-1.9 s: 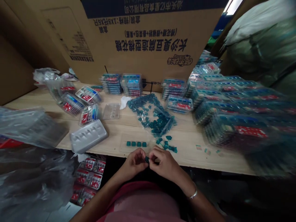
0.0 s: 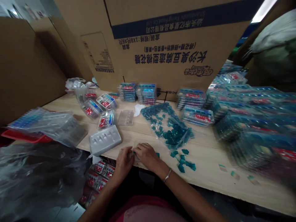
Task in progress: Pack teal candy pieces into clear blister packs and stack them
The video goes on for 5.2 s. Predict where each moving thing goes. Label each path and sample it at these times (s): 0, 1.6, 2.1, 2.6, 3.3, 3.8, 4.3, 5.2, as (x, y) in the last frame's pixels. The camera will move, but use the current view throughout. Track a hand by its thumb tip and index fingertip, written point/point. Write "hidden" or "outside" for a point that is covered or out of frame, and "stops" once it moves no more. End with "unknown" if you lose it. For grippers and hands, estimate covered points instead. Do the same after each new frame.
clear blister pack with red card and blue tool: (106, 119) (110, 115) (135, 131) (141, 150) (155, 169) (193, 185) (196, 172) (202, 170)
small green and beige packet: hidden hidden (133, 120) (138, 138) (150, 151) (173, 164) (177, 161) (179, 161)
handful of loose teal candy pieces: (183, 160) (180, 152) (196, 132) hidden hidden hidden hidden hidden
left hand: (132, 156)/(133, 148) (114, 111)/(103, 106) (140, 140)/(132, 122) (144, 160)/(135, 141) (153, 181)/(148, 153) (158, 169)/(157, 154) (150, 162)/(150, 153) (176, 163)/(175, 168)
right hand: (136, 154)/(134, 153) (175, 152)/(174, 152) (187, 126)/(186, 127) (190, 153)/(188, 153) (180, 146)/(178, 138) (191, 165)/(185, 155) (193, 162)/(189, 161) (178, 166)/(179, 163)

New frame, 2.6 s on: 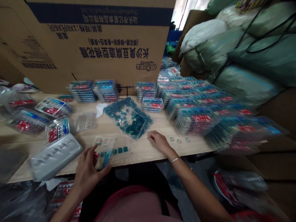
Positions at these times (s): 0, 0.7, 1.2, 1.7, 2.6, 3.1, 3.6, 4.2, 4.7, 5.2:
clear blister pack with red card and blue tool: (102, 153) (118, 165) (152, 163) (153, 152) (157, 149) stops
small green and beige packet: (99, 141) (114, 150) (138, 153) (141, 149) (142, 149) (142, 148) (143, 149) (142, 148) (141, 142) (140, 144)
left hand: (109, 161)/(98, 145) (121, 177)/(112, 152) (124, 164)/(122, 150) (117, 160)/(116, 151) (140, 151)/(140, 156) (140, 151)/(142, 154) (140, 152)/(143, 153) (140, 152)/(143, 150) (143, 145)/(140, 143) (141, 145)/(138, 144)
right hand: (151, 139)/(150, 139) (139, 136)/(136, 129) (150, 148)/(147, 142) (152, 145)/(150, 146) (143, 153)/(143, 150) (142, 153)/(142, 150) (143, 155)/(144, 151) (146, 144)/(148, 147) (144, 144)/(139, 141) (142, 147)/(138, 138)

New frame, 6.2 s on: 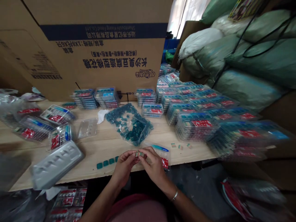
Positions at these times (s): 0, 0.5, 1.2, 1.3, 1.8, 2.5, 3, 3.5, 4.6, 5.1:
clear blister tray with a row of teal pieces: (111, 161) (111, 161) (111, 161) (111, 161) (111, 161) (111, 161) (111, 161) (111, 161) (111, 161) (108, 181)
small green and beige packet: (138, 154) (137, 158) (136, 156) (135, 157) (133, 162) (137, 159) (142, 160) (140, 160) (144, 159) (147, 158)
left hand: (138, 155)/(137, 153) (136, 154)/(135, 156) (134, 155)/(134, 155) (134, 155)/(134, 156) (136, 157)/(134, 161) (138, 157)/(135, 159) (144, 159)/(141, 159) (142, 163)/(140, 161) (139, 165)/(142, 166) (100, 184)/(102, 175)
right hand: (141, 156)/(137, 152) (137, 161)/(138, 160) (137, 157)/(138, 156) (137, 159)/(136, 158) (136, 165)/(133, 164) (150, 151)/(149, 151) (158, 160)/(156, 163) (143, 163)/(142, 164) (145, 158)/(142, 158) (118, 187)/(111, 168)

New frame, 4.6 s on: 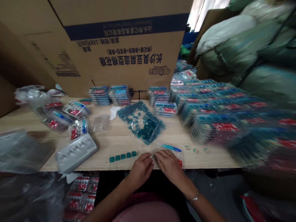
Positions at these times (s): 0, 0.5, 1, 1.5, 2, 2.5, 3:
clear blister tray with a row of teal pieces: (123, 157) (119, 175) (127, 174) (144, 180) (181, 160) (171, 148) (168, 150)
left hand: (149, 163)/(152, 165) (112, 177)/(114, 168) (120, 171)/(123, 165) (129, 183)/(135, 180) (162, 156)/(165, 148) (157, 146)/(156, 143) (154, 148)/(155, 138)
right hand: (156, 157)/(152, 157) (128, 182)/(122, 163) (135, 179)/(130, 165) (161, 188)/(150, 179) (194, 164)/(197, 151) (181, 148)/(180, 139) (176, 149)/(176, 140)

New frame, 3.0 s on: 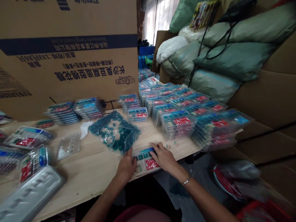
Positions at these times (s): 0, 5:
clear blister pack with red card and blue tool: (33, 164) (45, 159)
left hand: (132, 158)/(133, 148) (48, 160)/(44, 151)
right hand: (153, 152)/(151, 144) (86, 166)/(80, 166)

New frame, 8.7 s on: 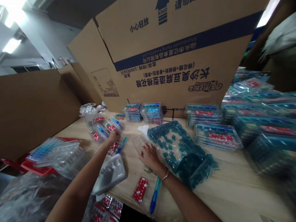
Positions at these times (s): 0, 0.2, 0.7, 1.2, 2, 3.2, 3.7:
clear blister pack with red card and blue tool: (117, 147) (117, 147) (117, 147) (120, 147) (126, 141) outside outside
right hand: (142, 153)/(142, 153) (141, 154)/(142, 153) (141, 153)/(142, 154) (141, 152)/(140, 154) (136, 139)/(133, 136) outside outside

